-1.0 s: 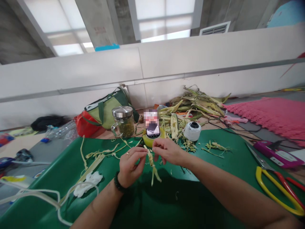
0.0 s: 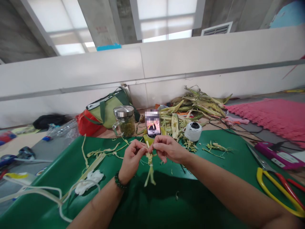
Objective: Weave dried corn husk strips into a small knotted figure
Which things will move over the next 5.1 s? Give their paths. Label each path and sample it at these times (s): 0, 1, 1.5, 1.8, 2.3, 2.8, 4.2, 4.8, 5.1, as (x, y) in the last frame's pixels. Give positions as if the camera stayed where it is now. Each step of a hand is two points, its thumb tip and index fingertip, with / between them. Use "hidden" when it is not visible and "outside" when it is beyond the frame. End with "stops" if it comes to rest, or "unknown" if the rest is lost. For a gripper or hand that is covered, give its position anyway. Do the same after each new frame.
knotted corn husk figure: (150, 162) (156, 165) (156, 166) (157, 166) (150, 156) (151, 164) (153, 165) (151, 163) (145, 160)
left hand: (148, 147)/(144, 152) (152, 153)/(149, 158) (152, 149)/(148, 154) (152, 150)/(149, 154) (147, 146)/(144, 150) (151, 149)/(149, 153) (151, 148)/(147, 152) stops
right hand: (153, 147)/(156, 150) (153, 150)/(157, 153) (152, 150)/(157, 153) (153, 150)/(157, 152) (151, 147)/(155, 149) (156, 145)/(161, 151) (151, 146)/(155, 150) (151, 153)/(156, 156) (147, 156)/(153, 157)

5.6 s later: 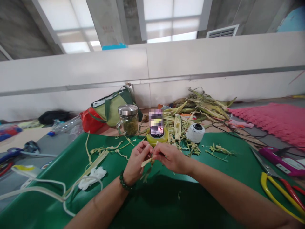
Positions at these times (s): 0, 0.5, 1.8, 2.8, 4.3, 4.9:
knotted corn husk figure: (150, 162) (155, 164) (157, 163) (157, 161) (151, 160) (151, 160)
left hand: (153, 144)/(149, 148) (155, 146)/(150, 151) (156, 153)/(156, 155) (156, 152)/(156, 155) (153, 147)/(151, 151) (152, 149)/(152, 152)
right hand: (154, 156)/(157, 159) (152, 155)/(156, 156) (156, 153)/(158, 156) (155, 154)/(150, 149) (152, 152)/(151, 154) (152, 152)/(151, 154)

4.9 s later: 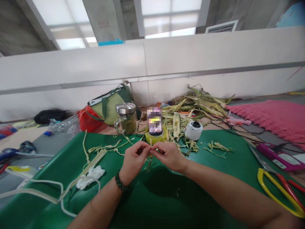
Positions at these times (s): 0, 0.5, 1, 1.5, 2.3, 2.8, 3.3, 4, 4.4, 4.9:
knotted corn husk figure: (150, 158) (150, 158) (152, 159) (151, 159) (150, 157) (155, 152) (153, 152) (153, 160) (159, 160) (155, 163)
left hand: (150, 147)/(150, 150) (150, 147)/(149, 150) (151, 146)/(149, 150) (152, 149)/(146, 142) (151, 146)/(151, 149) (152, 146)/(151, 150) (149, 148)/(149, 156) (153, 148)/(151, 155) (155, 147)/(154, 154) (157, 154)/(154, 152)
right hand: (150, 151)/(150, 153) (150, 150)/(148, 150) (151, 150)/(152, 152) (151, 147)/(152, 151) (152, 147)/(150, 149) (153, 146)/(152, 149) (158, 141)/(159, 144) (154, 142)/(160, 145) (153, 144)/(158, 146) (153, 149)/(157, 151)

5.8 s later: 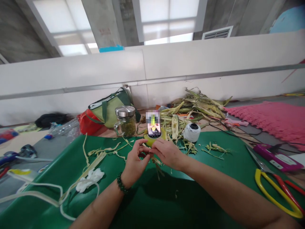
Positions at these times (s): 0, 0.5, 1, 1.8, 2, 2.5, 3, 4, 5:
knotted corn husk figure: (155, 162) (159, 160) (153, 155) (143, 150) (145, 151) (144, 151) (146, 152) (150, 151) (159, 146)
left hand: (153, 154)/(147, 143) (154, 152)/(152, 138) (151, 147)/(148, 141) (150, 146)/(148, 148) (153, 149)/(150, 150) (151, 147)/(149, 149) (153, 150)/(151, 151) (160, 149)/(154, 148) (163, 143)/(163, 139)
right hand: (151, 148)/(153, 153) (152, 148)/(152, 152) (154, 146)/(153, 150) (159, 137)/(152, 131) (164, 136)/(156, 126) (162, 136)/(156, 131) (149, 153)/(151, 156) (153, 150)/(155, 154) (159, 144)/(162, 149)

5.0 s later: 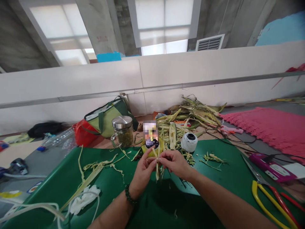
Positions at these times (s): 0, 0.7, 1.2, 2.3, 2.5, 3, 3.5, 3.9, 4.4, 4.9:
knotted corn husk figure: (157, 162) (155, 165) (156, 167) (154, 166) (153, 165) (155, 168) (156, 168) (156, 170) stops
large scissors with red and yellow handles: (263, 184) (263, 184) (263, 184) (266, 196) (236, 202) (193, 209) (190, 199) (189, 198) (187, 199) (187, 203)
left hand: (161, 159)/(161, 153) (160, 160)/(158, 166) (162, 162)/(158, 167) (155, 159)/(153, 163) (154, 159)/(152, 162) (155, 161)/(156, 163) (156, 163)/(158, 163) (156, 164)/(159, 167) (155, 164)/(159, 168) (156, 164)/(157, 171)
right hand: (157, 159)/(160, 164) (159, 162)/(162, 169) (174, 161)/(170, 159) outside/(262, 204) outside/(227, 195) outside/(186, 199) (187, 223)/(186, 188) (186, 211)/(186, 186) (187, 212)/(186, 192) (186, 227)/(184, 203)

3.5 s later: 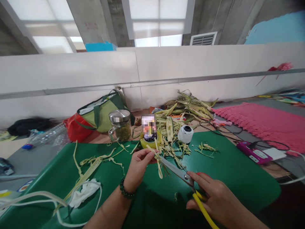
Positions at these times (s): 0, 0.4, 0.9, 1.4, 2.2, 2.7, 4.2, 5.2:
knotted corn husk figure: (157, 157) (158, 159) (159, 160) (158, 159) (156, 161) (154, 161) (155, 162) (157, 164)
large scissors with red and yellow handles: (190, 181) (189, 180) (187, 181) (187, 185) (187, 182) (196, 178) (186, 178) (188, 184)
left hand: (158, 152)/(159, 153) (158, 153)/(160, 156) (157, 153)/(160, 157) (158, 152)/(159, 160) (155, 153)/(157, 159) (155, 151)/(155, 157) (155, 154)/(156, 160) (159, 156)/(156, 166)
right hand: (186, 203)/(185, 174) (185, 193)/(185, 172) (187, 193)/(185, 177) (186, 206)/(184, 186) (197, 220)/(183, 177) (190, 204)/(189, 172) (182, 191)/(185, 177) (184, 198)/(189, 189)

